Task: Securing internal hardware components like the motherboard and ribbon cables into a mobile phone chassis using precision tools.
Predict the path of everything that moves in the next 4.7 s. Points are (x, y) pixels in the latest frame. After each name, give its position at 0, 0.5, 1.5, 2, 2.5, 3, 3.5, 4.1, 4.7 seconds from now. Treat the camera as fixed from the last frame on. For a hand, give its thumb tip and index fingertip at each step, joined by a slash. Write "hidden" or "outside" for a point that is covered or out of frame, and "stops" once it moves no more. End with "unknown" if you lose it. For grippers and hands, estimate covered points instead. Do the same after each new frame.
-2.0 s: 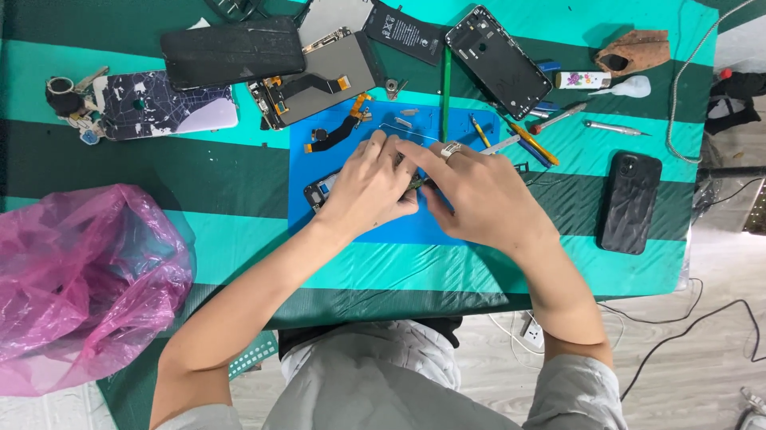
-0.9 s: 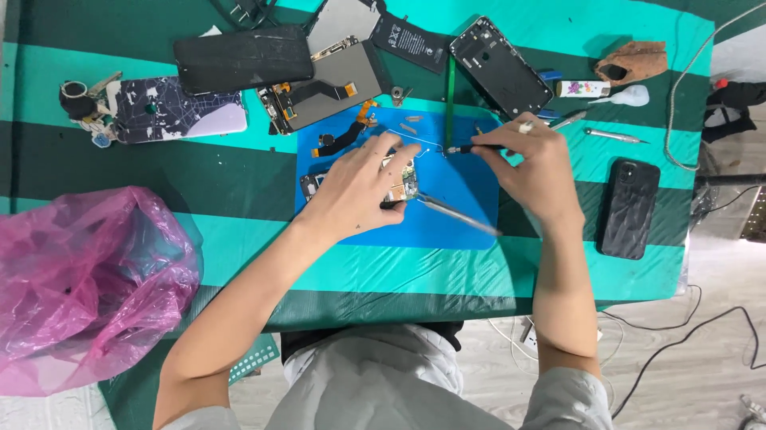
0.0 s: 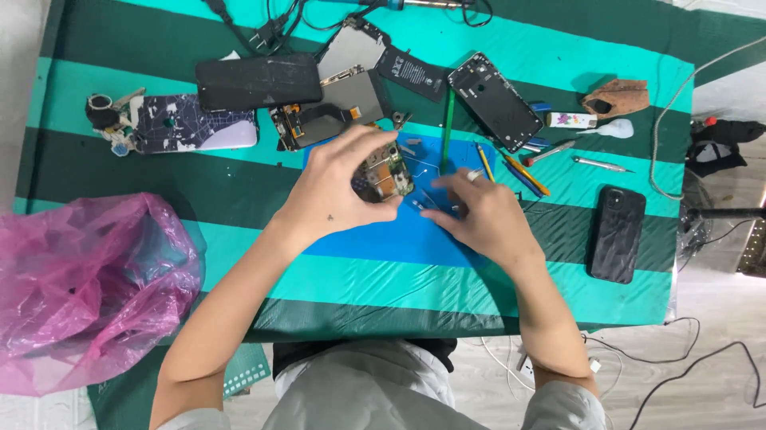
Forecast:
open phone chassis with motherboard: (378, 176) (460, 186) (462, 185) (453, 209) (452, 208) (456, 196) (454, 215) stops
left hand: (399, 195)/(398, 134) (488, 220)/(518, 138) (486, 224)/(493, 145) (470, 244)/(480, 178) (468, 240)/(470, 176) (483, 215)/(477, 142) (445, 190)/(477, 146) (432, 172)/(470, 157) (438, 193)/(470, 145)
right hand: (427, 213)/(432, 186) (457, 209)/(479, 154) (433, 212)/(464, 141) (429, 229)/(461, 165) (431, 231)/(459, 166) (441, 254)/(444, 176) (464, 244)/(447, 174) (471, 243)/(438, 179) (479, 253)/(412, 198)

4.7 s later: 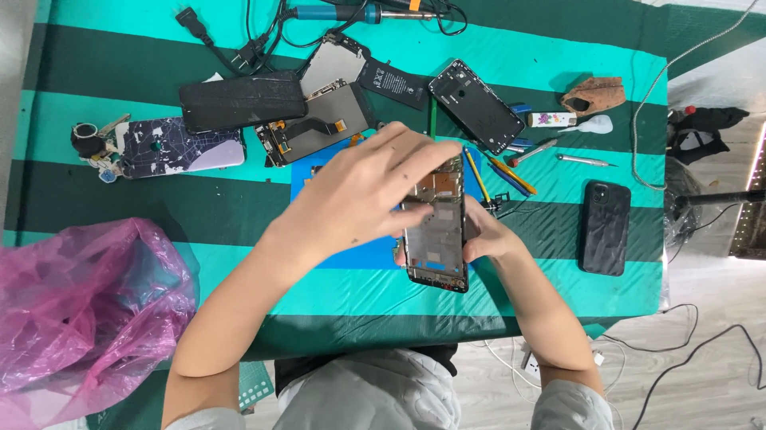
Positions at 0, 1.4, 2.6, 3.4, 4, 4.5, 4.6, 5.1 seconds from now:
open phone chassis with motherboard: (436, 220) (432, 218) (470, 205) (462, 208) (463, 198) (466, 198) (466, 198) (467, 192)
left hand: (424, 200)/(452, 152) (412, 186)/(435, 184) (433, 191)/(450, 124) (428, 179)/(433, 197) (436, 195)/(452, 187) (443, 182)/(459, 189) (438, 181)/(462, 178) (438, 173)/(437, 147)
right hand: (469, 257)/(400, 206) (434, 275)/(411, 213) (501, 246)/(425, 186) (500, 225)/(429, 216) (501, 208)/(436, 201) (503, 210)/(454, 188) (505, 210)/(441, 195) (495, 215)/(434, 211)

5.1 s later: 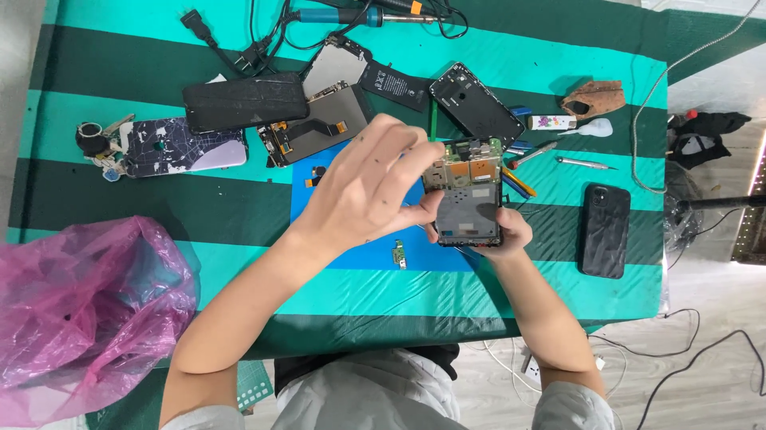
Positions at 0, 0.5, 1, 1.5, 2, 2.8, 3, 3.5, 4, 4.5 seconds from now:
open phone chassis with motherboard: (466, 193) (468, 191) (478, 194) (472, 190) (467, 200) (460, 199) (461, 199) (388, 193) (354, 241) (344, 221)
black precision screwdriver: hidden hidden hidden hidden hidden hidden hidden hidden (475, 204) (451, 189)
left hand: (437, 175)/(436, 148) (435, 174)/(442, 161) (451, 197)/(460, 190) (457, 185)/(466, 177) (444, 205)/(448, 205) (438, 185)/(449, 199) (442, 185)/(444, 192) (401, 170)/(410, 126) (379, 244)/(395, 208) (366, 243)/(376, 185)
right hand: (493, 216)/(433, 212) (491, 215)/(450, 179) (487, 215)/(459, 197) (472, 217)/(454, 183) (453, 228)/(455, 195) (439, 231)/(445, 191) (443, 229)/(442, 186) (455, 195)/(418, 206) (465, 212)/(463, 203) (436, 197)/(446, 185)

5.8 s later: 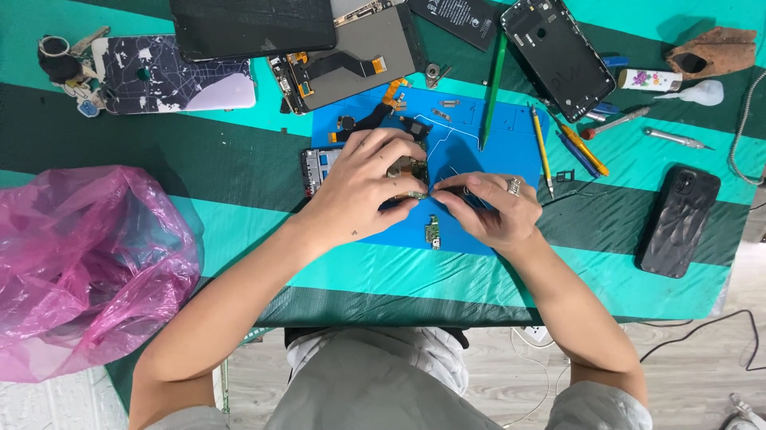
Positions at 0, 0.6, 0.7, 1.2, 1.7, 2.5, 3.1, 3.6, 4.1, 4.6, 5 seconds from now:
black precision screwdriver: (469, 195) (468, 196) (468, 196) (471, 190) (472, 177) (471, 197) (471, 200) (461, 199) (458, 198) (451, 200) (444, 199)
right hand: (434, 189)/(464, 176) (437, 192)/(463, 183) (437, 189)/(462, 179) (443, 186)/(470, 173) (458, 177)/(487, 153) (438, 187)/(465, 186) (439, 189)/(461, 192) (432, 191)/(458, 196) (432, 196)/(460, 195) (428, 201)/(451, 210) (424, 195)/(440, 209)

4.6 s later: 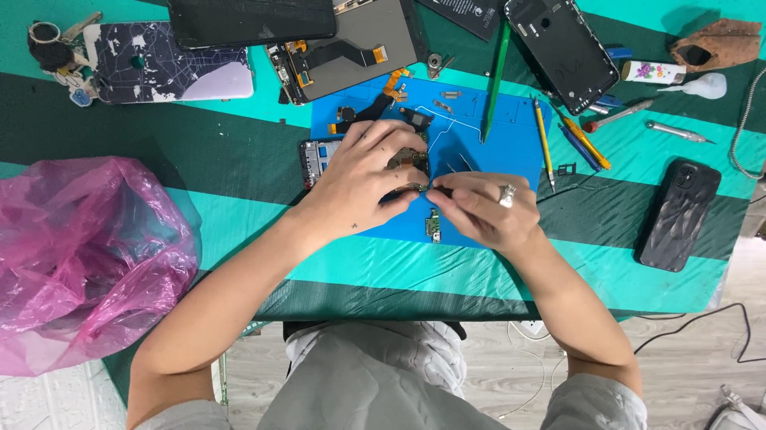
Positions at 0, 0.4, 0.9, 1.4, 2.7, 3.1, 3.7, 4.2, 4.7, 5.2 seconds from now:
black precision screwdriver: (452, 192) (447, 192) (439, 191) (432, 191) hidden hidden (443, 193) (446, 190) (449, 187) (442, 190)
right hand: (430, 194)/(453, 203) (425, 187)/(441, 201) (432, 188)/(413, 163) (435, 201)/(407, 166) (435, 184)/(397, 161) (438, 197)/(394, 150) (435, 196)/(408, 143) (443, 183)/(407, 124) (422, 195)/(420, 125) (437, 197)/(395, 132)

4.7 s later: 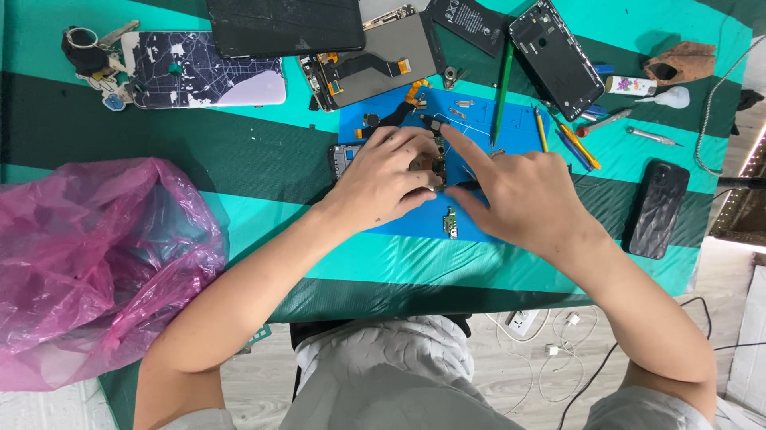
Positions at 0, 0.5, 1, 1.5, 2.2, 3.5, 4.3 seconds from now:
open phone chassis with motherboard: (387, 167) (389, 167) (388, 168) (390, 167) (388, 167) (405, 170) (401, 167)
black precision screwdriver: (470, 185) (466, 187) (468, 189) (469, 187) (462, 180) hidden (569, 168)
left hand: (434, 195)/(433, 185) (435, 196)/(434, 186) (434, 195)/(436, 184) (437, 190)/(428, 189) (438, 191)/(427, 189) (454, 171)/(462, 135) (454, 178)/(455, 165)
right hand: (446, 193)/(445, 130) (460, 195)/(424, 135) (455, 187)/(426, 140) (463, 191)/(456, 181) (458, 183)/(451, 169) (484, 194)/(479, 165) (476, 179)/(473, 170)

